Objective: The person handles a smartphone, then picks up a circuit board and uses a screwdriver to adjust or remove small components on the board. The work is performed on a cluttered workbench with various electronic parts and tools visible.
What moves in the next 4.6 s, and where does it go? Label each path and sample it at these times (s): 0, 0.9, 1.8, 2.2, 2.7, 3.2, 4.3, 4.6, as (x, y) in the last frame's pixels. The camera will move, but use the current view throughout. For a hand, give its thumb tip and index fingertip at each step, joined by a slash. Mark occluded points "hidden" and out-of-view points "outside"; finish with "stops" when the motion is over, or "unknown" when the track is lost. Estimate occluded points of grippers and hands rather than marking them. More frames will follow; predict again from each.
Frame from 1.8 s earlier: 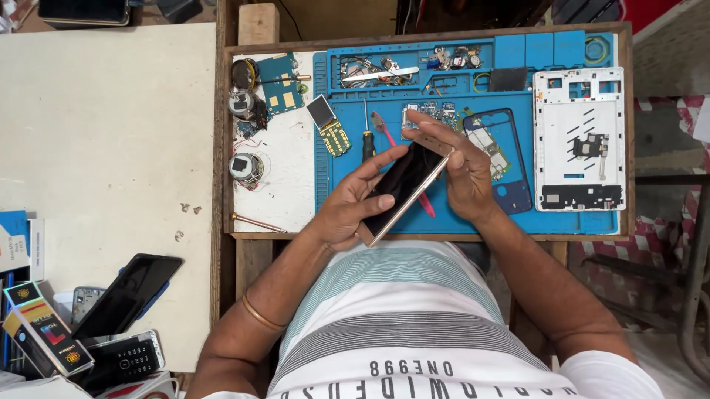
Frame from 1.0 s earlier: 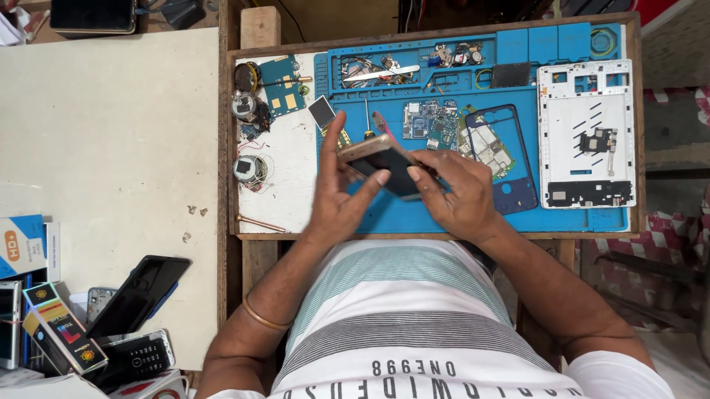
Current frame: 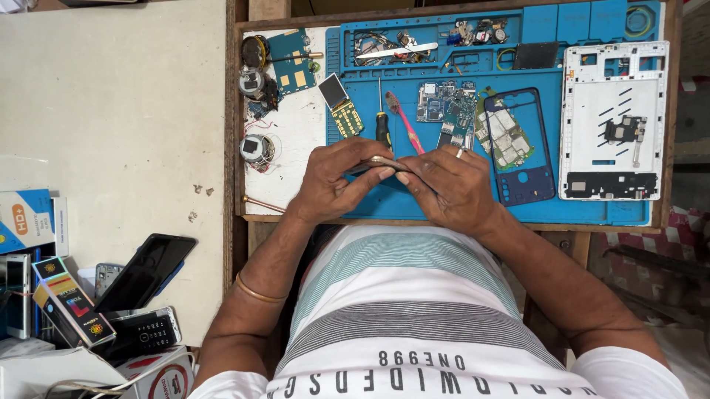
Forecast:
rose-gold smartphone: (384, 165) (387, 129) (417, 102) (418, 132) (430, 141) (427, 165) (434, 154) (428, 144)
left hand: (388, 173)/(389, 157) (347, 103)/(345, 78) (376, 97)/(390, 85) (394, 126)/(402, 114) (417, 152)/(418, 138) (416, 154)/(443, 151) (424, 172)/(422, 154) (416, 158)/(414, 143)
right hand: (399, 177)/(400, 163) (439, 136)/(432, 102) (412, 161)/(411, 123) (431, 136)/(422, 113) (456, 121)/(443, 105) (452, 167)/(449, 109) (445, 164)/(457, 143) (438, 151)/(451, 138)

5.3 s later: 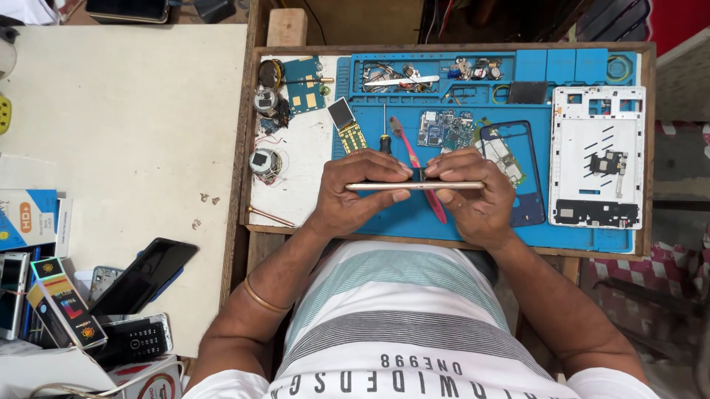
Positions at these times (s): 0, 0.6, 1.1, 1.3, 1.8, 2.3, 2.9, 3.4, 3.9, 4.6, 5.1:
rose-gold smartphone: (415, 185) (418, 184) (191, 90) (176, 94) (302, 146) (299, 143) (306, 141) stops
teal circuit board: (304, 85) (304, 85) (304, 85) (304, 85) (304, 85) (304, 85) (308, 71) (301, 70) (304, 39) (398, 137) (406, 123)
left hand: (405, 197)/(401, 179) (406, 199)/(404, 185) (134, 124)/(174, 86) (122, 133)/(157, 95) (328, 167)/(322, 147) (331, 171)/(314, 157) (301, 82)/(302, 27) (319, 95)/(302, 40) (312, 43)/(307, 32) (400, 175)/(386, 121) (385, 150)/(384, 116)
right hand: (438, 194)/(448, 178) (441, 191)/(466, 144) (457, 146)/(464, 127) (448, 152)/(451, 136) (425, 171)/(423, 160) (418, 176)/(415, 169) (413, 176)/(410, 167) (413, 176)/(411, 166) (417, 164)/(417, 157) (418, 169)/(424, 155) (437, 155)/(434, 141)

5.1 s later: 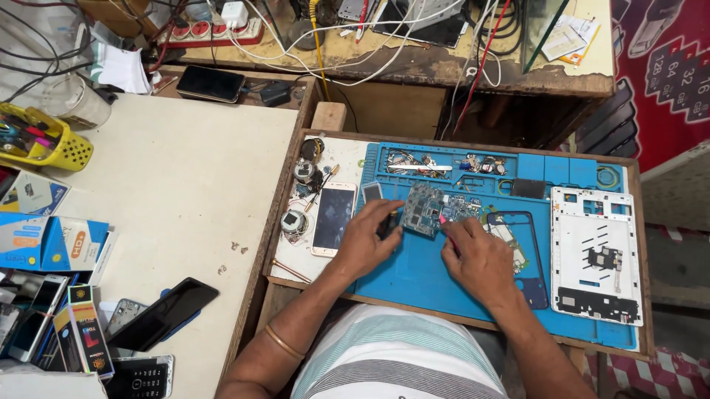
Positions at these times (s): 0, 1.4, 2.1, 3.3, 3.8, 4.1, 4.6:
teal circuit board: (422, 211) (415, 228) (373, 201) (410, 242) (398, 225) (395, 218) (394, 220)
black and yellow screwdriver: (388, 222) (447, 248) (452, 230) (446, 239) (444, 222) (450, 221) (462, 249)
left hand: (401, 231)/(402, 202) (413, 259)/(408, 209) (369, 212)/(353, 181) (387, 257)/(434, 208) (375, 232)/(418, 191) (364, 210)/(414, 189) (356, 198)/(422, 198)
right hand: (448, 241)/(446, 228) (437, 254)/(432, 240) (447, 234)/(452, 222) (430, 245)/(431, 224) (448, 237)/(447, 213) (452, 257)/(452, 216) (449, 256)/(447, 233)

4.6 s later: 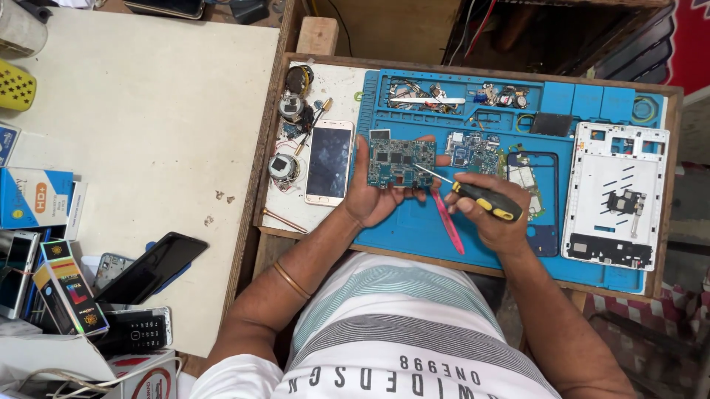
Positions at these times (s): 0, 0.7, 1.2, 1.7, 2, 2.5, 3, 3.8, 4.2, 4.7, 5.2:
teal circuit board: (401, 163) (405, 162) (408, 165) (413, 169) (410, 164) (407, 166) (409, 169) (409, 167) (407, 174) (411, 175) (433, 177)
black and yellow screwdriver: (475, 194) (455, 196) (462, 197) (452, 204) (451, 204) (465, 189) (460, 200) (469, 190) (476, 193) (472, 197) (482, 180)
left hand: (355, 137)/(431, 136) (363, 140)/(425, 125) (367, 147)/(427, 130) (373, 155)/(429, 136) (374, 154)/(426, 131) (366, 144)/(428, 132) (368, 145)/(431, 136) (368, 142)/(431, 133) (367, 167)/(428, 138) (372, 178)/(433, 148) (397, 152)/(426, 153)
right hand: (460, 201)/(458, 176) (438, 202)/(439, 178) (446, 202)/(447, 178) (434, 207)/(437, 184) (435, 208)/(435, 184) (450, 193)/(448, 174) (445, 205)/(442, 184) (456, 195)/(450, 178) (463, 194)/(459, 177) (460, 200)/(456, 182) (453, 181)/(457, 160)

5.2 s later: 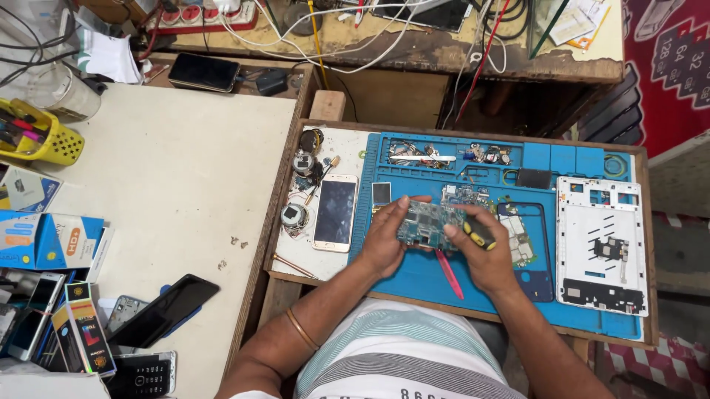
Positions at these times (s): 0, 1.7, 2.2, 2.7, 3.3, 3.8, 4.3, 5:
teal circuit board: (430, 226) (434, 208) (437, 205) (444, 202) (445, 207) (426, 192) (432, 194) (439, 198)
black and yellow screwdriver: (475, 229) (476, 222) (481, 221) (489, 222) (492, 219) (499, 213) (463, 237) (464, 235)
right hand: (449, 230)/(452, 211) (455, 224)/(457, 202) (460, 221)/(461, 205) (467, 218)/(469, 204) (475, 216)/(475, 202) (477, 220)/(493, 193) (446, 237)/(450, 217) (446, 233)/(450, 212)

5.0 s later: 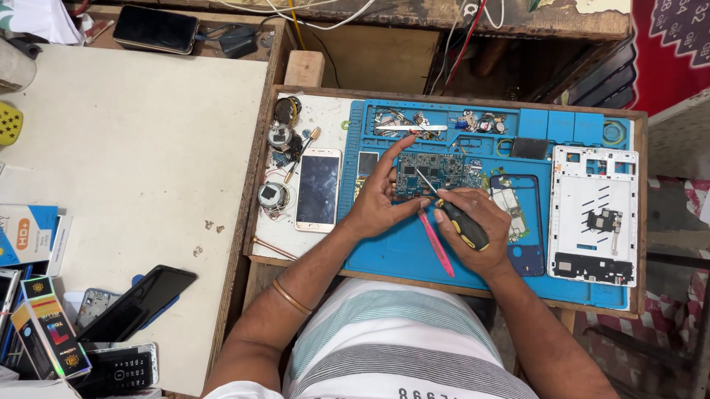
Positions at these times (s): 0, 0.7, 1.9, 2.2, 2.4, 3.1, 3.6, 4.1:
teal circuit board: (429, 175) (433, 174) (437, 174) (437, 175) (437, 173) (430, 166) (435, 161) (438, 162)
black and yellow screwdriver: (456, 216) (456, 218) (466, 211) (465, 212) (469, 208) (466, 209) (458, 213) (454, 215)
left hand: (425, 203)/(411, 137) (426, 203)/(417, 145) (418, 189)/(420, 150) (420, 191)/(425, 155) (421, 189)/(426, 154) (409, 177)/(414, 143) (414, 184)/(410, 135) (415, 185)/(414, 140)
right hand: (437, 214)/(442, 192) (437, 215)/(438, 195) (448, 209)/(453, 193) (447, 210)/(451, 194) (451, 205)/(453, 190) (447, 208)/(451, 191) (440, 212)/(448, 195) (435, 211)/(444, 194)

